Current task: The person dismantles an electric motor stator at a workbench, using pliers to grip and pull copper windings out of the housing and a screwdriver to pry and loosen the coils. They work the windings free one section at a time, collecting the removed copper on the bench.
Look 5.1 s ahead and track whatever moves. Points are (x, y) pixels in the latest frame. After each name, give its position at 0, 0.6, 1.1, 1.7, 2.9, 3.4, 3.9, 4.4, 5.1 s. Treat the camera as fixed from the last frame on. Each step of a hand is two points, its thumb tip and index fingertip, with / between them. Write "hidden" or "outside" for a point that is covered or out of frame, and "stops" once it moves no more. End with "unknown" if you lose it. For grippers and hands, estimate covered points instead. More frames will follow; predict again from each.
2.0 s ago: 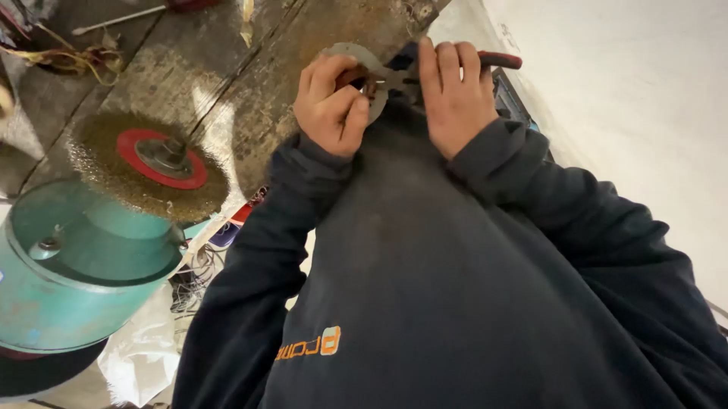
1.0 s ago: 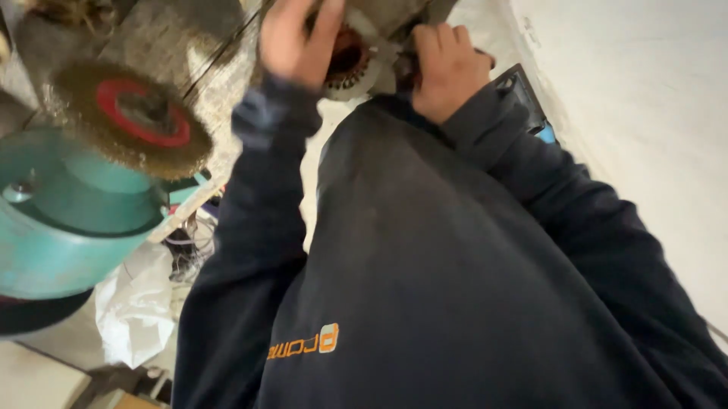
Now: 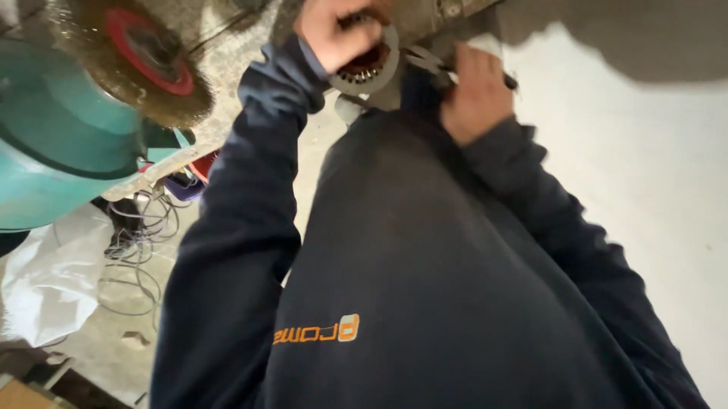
round grey motor stator: (364, 52) (331, 19) (378, 15) outside outside outside (316, 7) outside outside
red and black pliers: (444, 69) (519, 56) (527, 73) (483, 53) (376, 32) (402, 59) (401, 75) (384, 46) (388, 64)
left hand: (379, 40)/(382, 15) (319, 8)/outside (374, 28)/outside outside outside outside (302, 15)/outside outside outside
right hand: (457, 88)/(459, 45) (500, 98)/(519, 47) (524, 105)/(504, 84) (491, 84)/(499, 17) (398, 63)/outside (427, 100)/(413, 88) (426, 109)/(393, 57) (407, 82)/(406, 15) (405, 119)/(380, 72)

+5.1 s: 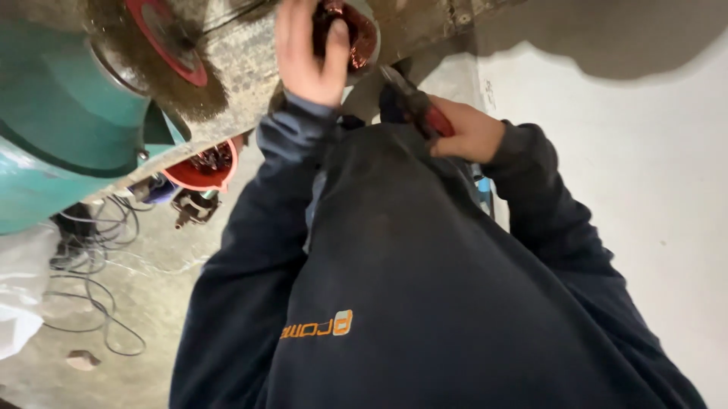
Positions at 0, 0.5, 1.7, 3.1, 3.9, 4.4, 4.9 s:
round grey motor stator: (345, 40) (355, 42) outside outside outside outside outside
red and black pliers: (415, 102) (450, 52) outside (551, 1) (475, 11) (464, 4) (470, 8)
left hand: (338, 25)/outside (372, 66)/(347, 36) (463, 1)/(445, 8) (429, 19)/(415, 31) (420, 6)/(405, 15) (422, 8)/(410, 10) outside
right hand: (431, 151)/(405, 108) (469, 106)/(431, 70) outside (603, 28)/(522, 20) (531, 13)/(461, 28) (513, 7)/(445, 23) (511, 25)/(470, 44)

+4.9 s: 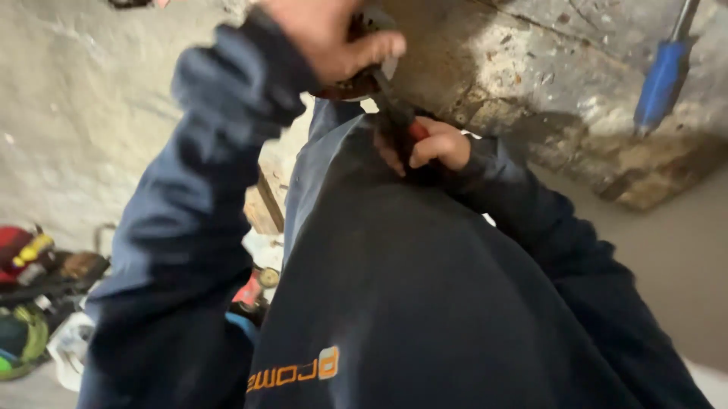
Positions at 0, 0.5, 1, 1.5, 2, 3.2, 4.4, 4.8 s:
round grey motor stator: (358, 57) (335, 66) (318, 49) (321, 60) (320, 48) (325, 69) (326, 39) outside
red and black pliers: (399, 116) (365, 124) (351, 107) (328, 119) (335, 112) (335, 117) (347, 144) (391, 145)
bundle of copper wire: hidden hidden hidden hidden hidden hidden (268, 135) (355, 102)
left hand: (395, 43)/(384, 4) (363, 44)/(374, 41) (363, 33)/(359, 9) (363, 55)/(352, 39) (366, 55)/(357, 26) (382, 48)/(371, 36) (379, 37)/(374, 25) (185, 121)/(204, 43)
right hand: (418, 163)/(381, 146) (361, 160)/(370, 121) (345, 157)/(343, 134) (318, 149)/(335, 134) (324, 150)/(344, 120) (322, 148)/(338, 147) (367, 128)/(366, 133) (378, 131)/(403, 130)

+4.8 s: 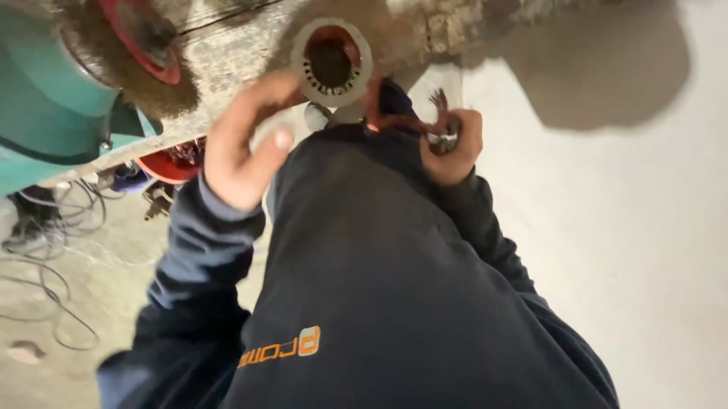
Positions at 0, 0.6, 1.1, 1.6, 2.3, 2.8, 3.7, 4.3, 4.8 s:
round grey motor stator: (331, 61) (331, 61) (331, 61) (331, 61) (331, 61) (331, 61) (224, 134) stops
red and black pliers: (444, 136) (311, 216) (290, 193) (293, 195) (285, 189) (299, 176) (279, 181) (252, 182) (240, 181)
bundle of copper wire: (400, 117) (246, 241) (229, 224) (204, 178) hidden hidden hidden hidden hidden
left hand: (291, 134)/(289, 87) (241, 254)/(255, 238) (228, 218)/(235, 213) (208, 174)/(207, 170) (256, 204)/(256, 200) (161, 168)/(137, 148) (185, 159)/(171, 148) (168, 158)/(174, 149) (159, 160)/(181, 159)
right hand: (428, 131)/(447, 119) (317, 233)/(283, 206) (308, 212)/(285, 196) (303, 221)/(292, 187) (293, 217)/(286, 197) (318, 212)/(294, 192) (296, 209)/(282, 197) (280, 204)/(255, 193) (264, 207)/(237, 203)

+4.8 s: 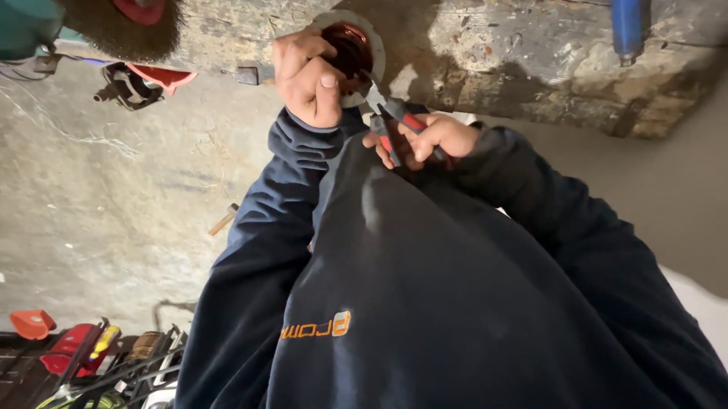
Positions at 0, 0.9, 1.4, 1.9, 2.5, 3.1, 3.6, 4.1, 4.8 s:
round grey motor stator: (346, 55) (363, 44) (341, 50) (355, 44) (365, 87) (367, 78) (364, 86) (367, 64) (379, 60)
red and black pliers: (389, 117) (389, 104) (362, 107) (358, 107) (380, 140) (379, 127) (373, 142) (379, 126) (433, 132)
left hand: (337, 73)/(337, 77) (365, 21)/(373, 6) (352, 31)/(355, 39) (371, 13)/(371, 23) (374, 102)/(386, 79) (385, 76)/(393, 65) (375, 96)/(389, 83) (384, 82)/(400, 65) (379, 79)/(412, 57)
right hand: (423, 153)/(370, 142) (384, 144)/(378, 128) (359, 151)/(354, 139) (346, 142)/(353, 111) (373, 168)/(374, 146) (371, 152)/(379, 132) (367, 163)/(375, 142) (369, 158)/(366, 137) (428, 172)/(410, 149)

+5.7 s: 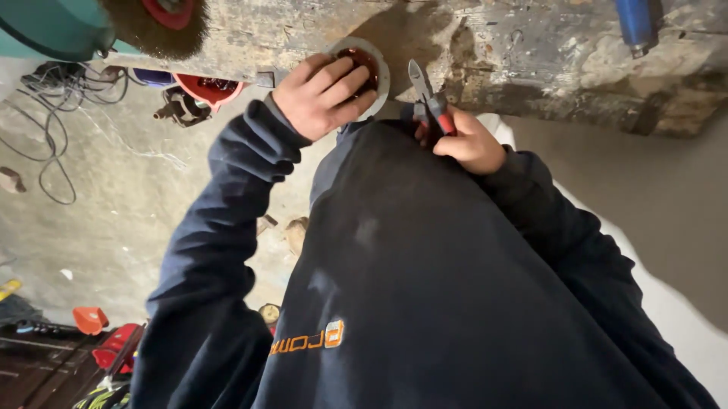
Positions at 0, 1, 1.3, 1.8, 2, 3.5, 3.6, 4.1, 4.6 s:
round grey motor stator: (357, 75) (325, 82) (324, 83) (330, 82) (328, 84) (379, 63) (380, 60) (386, 61) (389, 58)
red and black pliers: (433, 108) (421, 104) (416, 107) (399, 125) (410, 121) (461, 106) (464, 100) (472, 94) (480, 93)
left hand: (350, 97)/(375, 89) (324, 78)/(324, 71) (324, 82)/(333, 59) (330, 82)/(336, 67) (324, 83)/(332, 71) (402, 86)/(387, 74) (402, 83)/(395, 68) (382, 67)/(395, 52) (394, 52)/(400, 51)
right hand: (439, 151)/(417, 122) (409, 140)/(404, 112) (406, 139)/(402, 112) (404, 159)/(411, 143) (410, 156)/(423, 142) (466, 118)/(471, 123) (468, 115)/(474, 120) (488, 109)/(495, 110) (490, 105)/(492, 109)

